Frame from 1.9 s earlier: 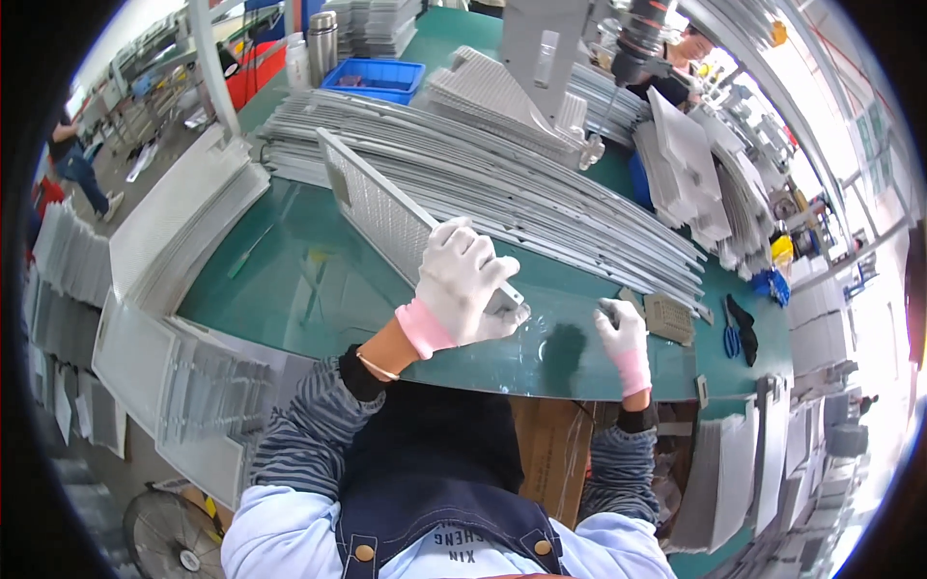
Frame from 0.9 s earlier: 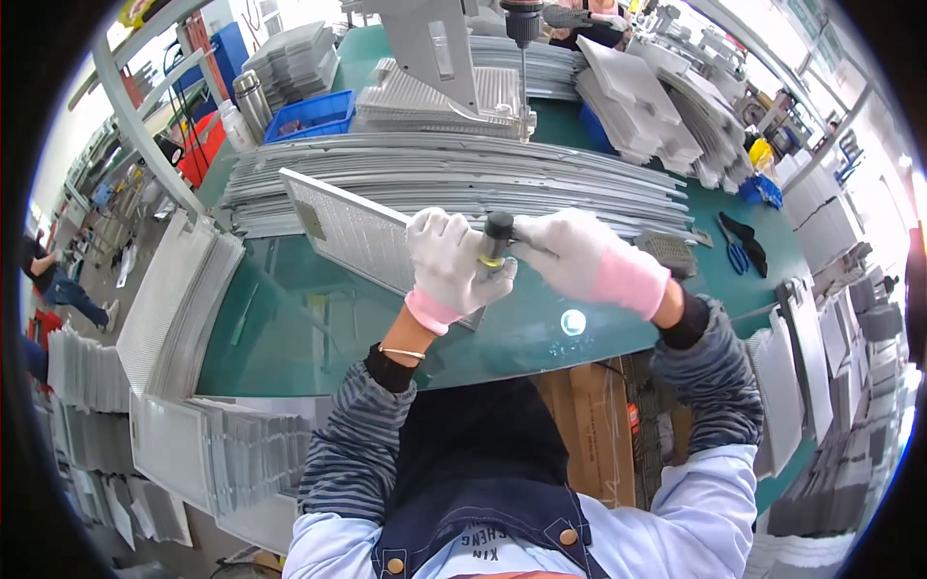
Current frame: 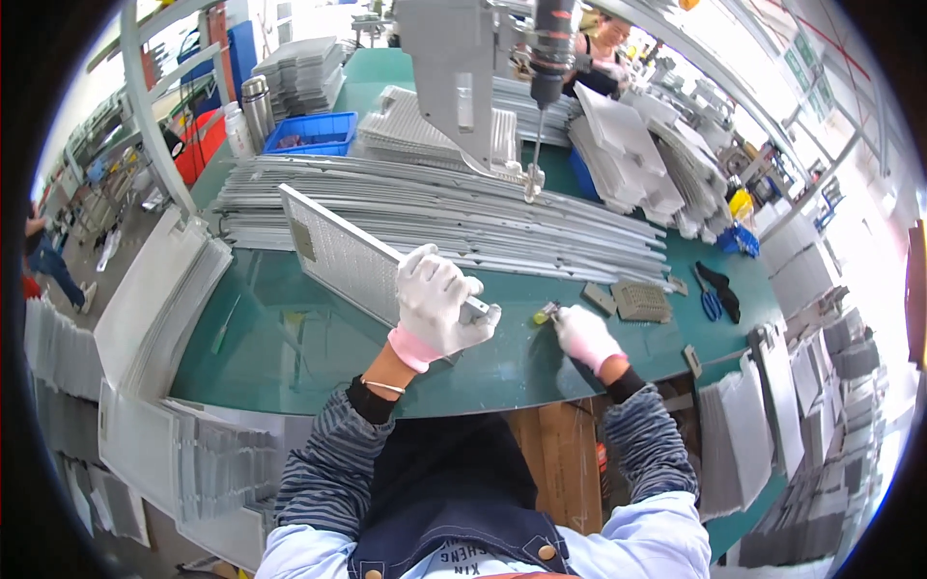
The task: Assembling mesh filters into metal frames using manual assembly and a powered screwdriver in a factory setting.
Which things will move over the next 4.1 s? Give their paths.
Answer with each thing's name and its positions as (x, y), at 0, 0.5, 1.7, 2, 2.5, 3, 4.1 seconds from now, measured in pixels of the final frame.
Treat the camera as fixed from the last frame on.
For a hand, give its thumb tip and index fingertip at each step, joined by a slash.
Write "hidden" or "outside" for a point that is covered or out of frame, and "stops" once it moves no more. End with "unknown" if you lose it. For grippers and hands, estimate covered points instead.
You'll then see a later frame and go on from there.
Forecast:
small hammer: (562, 327) (535, 304) stops
orange powered screwdriver with screw feeder: (500, 72) (503, 65) (485, 134) (484, 128) (483, 130) (444, 150) (574, 212)
left hand: (489, 308)/(478, 295) (488, 300)/(475, 286) (499, 305)/(505, 267) (491, 311)/(495, 281) (492, 306)/(499, 280) (488, 306)/(491, 279) (491, 327)/(468, 312)
right hand: (557, 310)/(560, 307) outside (517, 58)/(511, 41) (514, 52)/(515, 41) (518, 47)/(525, 42) (484, 126)/(508, 98) (439, 95)/(434, 87)

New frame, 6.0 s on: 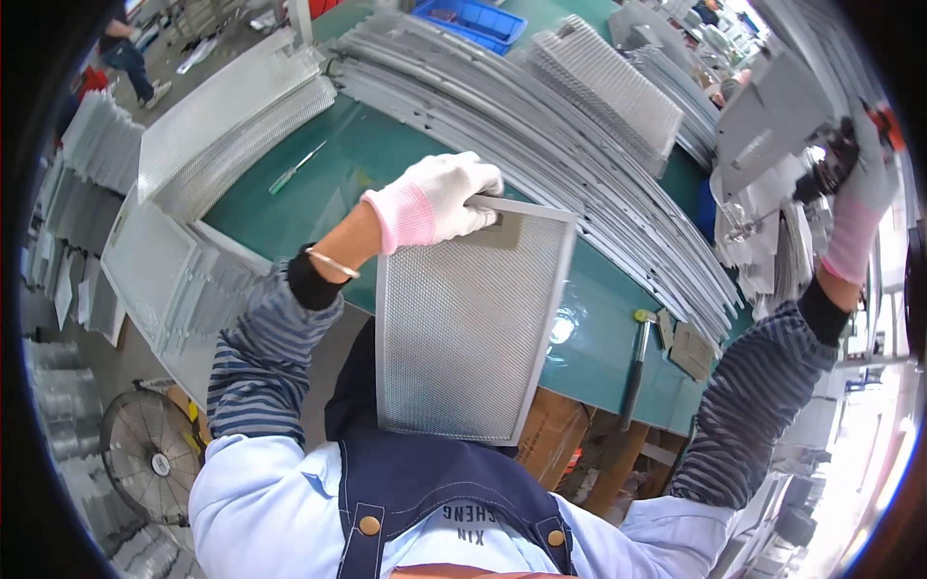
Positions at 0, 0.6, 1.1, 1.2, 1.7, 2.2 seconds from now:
framed mesh filter: (466, 326) (502, 363) (501, 364) (498, 366) (496, 368) (479, 377)
orange powered screwdriver with screw feeder: (804, 138) (715, 206) (637, 188) (656, 187) (618, 173) (686, 275)
left hand: (487, 217)/(488, 195) (515, 331)/(515, 291) (514, 331)/(527, 298) (511, 330)/(523, 297) (515, 337)/(536, 305) (520, 319)/(524, 307)
right hand: (854, 115)/(847, 105) (850, 135)/(832, 144) (775, 130)/(741, 103) (757, 139)/(730, 115) (700, 138)/(673, 105) (693, 190)/(667, 144)

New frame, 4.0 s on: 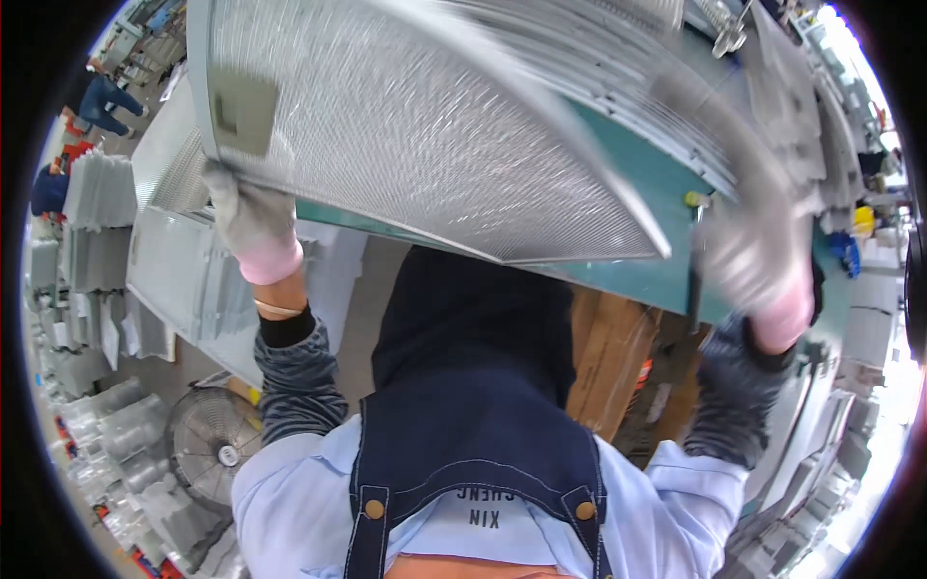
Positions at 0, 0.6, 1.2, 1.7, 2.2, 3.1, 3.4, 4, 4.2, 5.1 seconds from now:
framed mesh filter: (420, 138) (690, 160) (347, 26) (223, 363) (251, 339) stops
notched mesh sheet: hidden hidden hidden hidden hidden (206, 90) (199, 98) (212, 86) (227, 68) hidden
notched mesh sheet: hidden hidden hidden hidden hidden outside outside outside outside (796, 78)
left hand: (216, 171)/(220, 133) (536, 184)/(545, 160) (222, 218)/(223, 200) (239, 387)/(242, 385) (188, 317)/(178, 320) (301, 33)/(283, 5) (284, 23)/(264, 1) (278, 43)/(271, 20) (283, 32)/(281, 7) unknown
right hand: (675, 196)/(674, 90) (657, 232)/(652, 224) (601, 237)/(593, 211) (583, 216)/(569, 200) (601, 189)/(596, 177) outside outside outside outside outside

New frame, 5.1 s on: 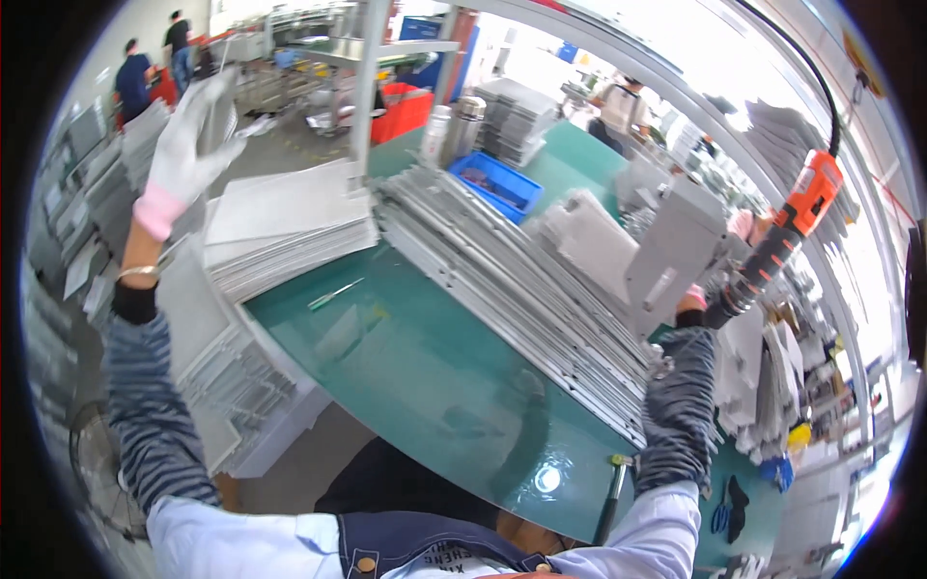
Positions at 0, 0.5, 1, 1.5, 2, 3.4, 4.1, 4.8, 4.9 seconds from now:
notched mesh sheet: (196, 123) (116, 318) (471, 428) (469, 433) (462, 435) (477, 432) (454, 420) (446, 512) (449, 514)
notched mesh sheet: (716, 349) (773, 408) (496, 466) (474, 437) (464, 438) (480, 433) hidden hidden hidden
notched mesh sheet: hidden hidden hidden hidden hidden (521, 468) (456, 421) (446, 512) (449, 514)
left hand: (224, 136)/(227, 74) (134, 282)/(151, 197) (470, 333)/(487, 329) (470, 318)/(502, 328) (445, 321)/(465, 321) (454, 309)/(485, 326) (442, 307)/(471, 308) (466, 436)/(494, 434) (467, 436)/(496, 434)
right hand: (670, 252)/(676, 237) (805, 420)/(820, 411) (550, 494)/(563, 469) (521, 465)/(533, 445) (503, 464)/(513, 444) (582, 494)/(597, 474) (504, 450)/(525, 431) (522, 518)/(520, 496) (527, 510)/(525, 490)

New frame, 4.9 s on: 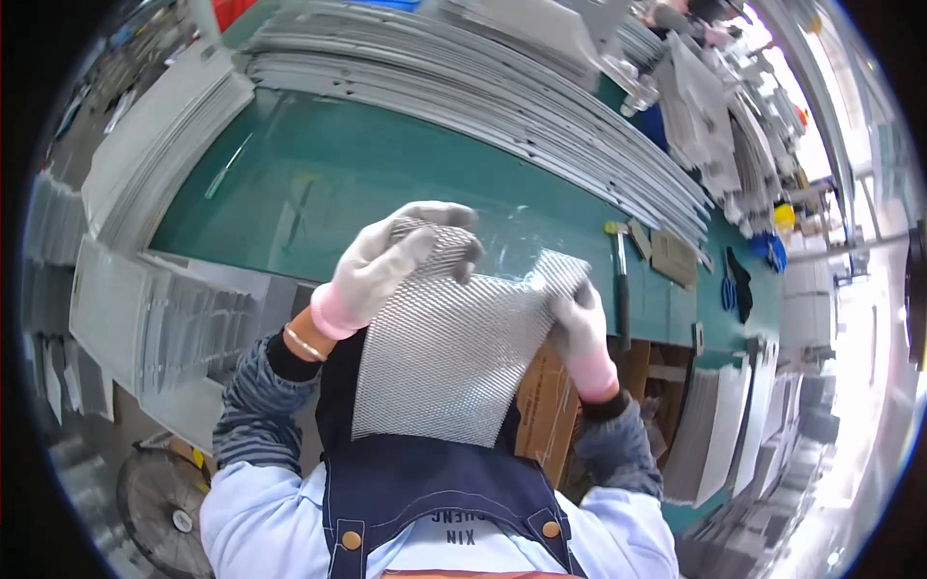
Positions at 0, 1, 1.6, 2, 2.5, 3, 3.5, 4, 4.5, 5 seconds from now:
notched mesh sheet: (449, 347) (448, 326) (449, 324) (435, 330) (435, 320) (437, 327) (441, 326) (438, 325) (429, 327) (428, 329)
gray latch plate: (639, 239) (638, 238) (657, 201) (477, 190) (467, 219) (471, 220) (468, 232) (466, 232) (470, 226) (471, 236)
left hand: (426, 226)/(465, 214) (465, 260)/(459, 252) (470, 266)/(493, 221) (457, 267)/(495, 231) (434, 225)/(446, 198) (429, 234)/(429, 229) (443, 228)/(451, 219) (446, 225)/(452, 215) (450, 220)/(455, 211) (456, 223)/(462, 216)
right hand: (539, 312)/(528, 287) (634, 257)/(645, 239) (644, 214)/(648, 196) (488, 199)/(486, 183) (479, 227)/(470, 213) (488, 228)/(475, 212) (474, 260)/(469, 239) (470, 269)/(475, 255) (471, 262)/(460, 251) (481, 277)/(473, 254)

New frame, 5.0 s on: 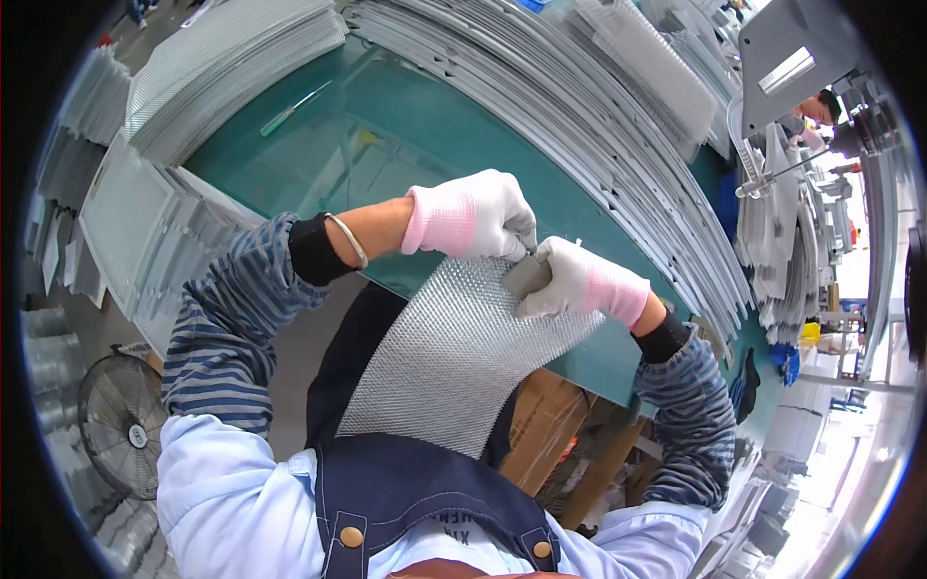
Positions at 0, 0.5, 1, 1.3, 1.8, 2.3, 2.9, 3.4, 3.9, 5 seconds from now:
notched mesh sheet: (449, 355) (445, 342) (454, 351) (457, 344) (460, 345) (475, 358) (473, 351) (488, 383) (456, 391) (488, 422)
gray latch plate: (527, 276) (504, 257) (502, 262) (502, 260) (512, 265) (536, 299) (544, 285) (561, 326) (549, 328) (589, 372)
long metal frame strip: hidden hidden hidden hidden hidden hidden hidden (485, 177) (367, 193) (414, 195)
left hand: (514, 255)/(521, 248) (409, 162)/(416, 117) (460, 288)/(486, 283) (438, 270)/(468, 263) (386, 164)/(390, 116) (476, 238)/(484, 244) (477, 250)/(496, 221) (476, 292)/(505, 255) (458, 292)/(491, 252) (472, 335)/(470, 297)
right hand: (520, 318)/(517, 288) (496, 304)/(529, 239) (492, 310)/(518, 244) (493, 307)/(517, 242) (511, 303)/(522, 246) (660, 259)/(662, 250) (697, 252)/(701, 239) (681, 345)/(674, 318) (625, 347)/(605, 323) (600, 362)/(594, 300)

